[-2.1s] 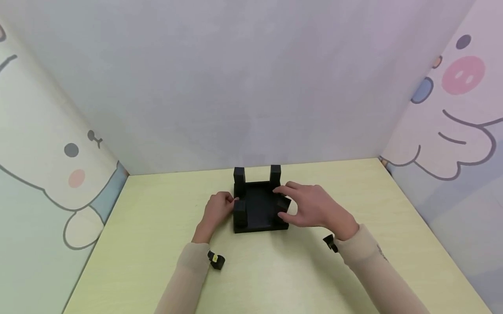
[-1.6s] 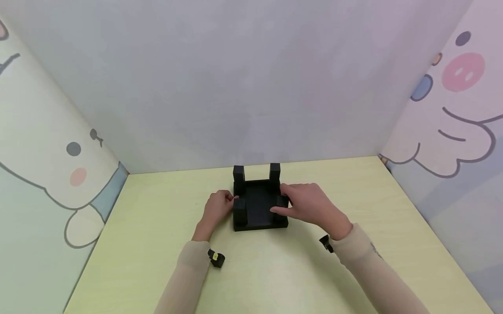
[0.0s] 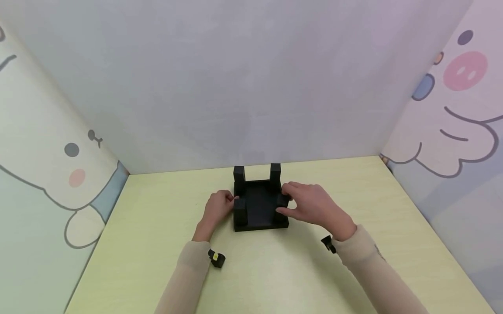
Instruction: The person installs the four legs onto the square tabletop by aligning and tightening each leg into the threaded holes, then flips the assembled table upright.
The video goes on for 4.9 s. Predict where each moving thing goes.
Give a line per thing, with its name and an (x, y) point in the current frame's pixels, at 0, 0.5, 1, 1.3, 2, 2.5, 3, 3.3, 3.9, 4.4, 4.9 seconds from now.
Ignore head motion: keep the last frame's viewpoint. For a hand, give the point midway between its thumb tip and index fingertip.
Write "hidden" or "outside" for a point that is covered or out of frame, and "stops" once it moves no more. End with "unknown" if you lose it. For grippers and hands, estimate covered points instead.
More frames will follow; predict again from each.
right hand: (283, 207) (279, 205) (277, 205) (282, 205) (279, 204) (281, 207) (284, 207) (286, 207) (288, 202) (292, 198) unknown

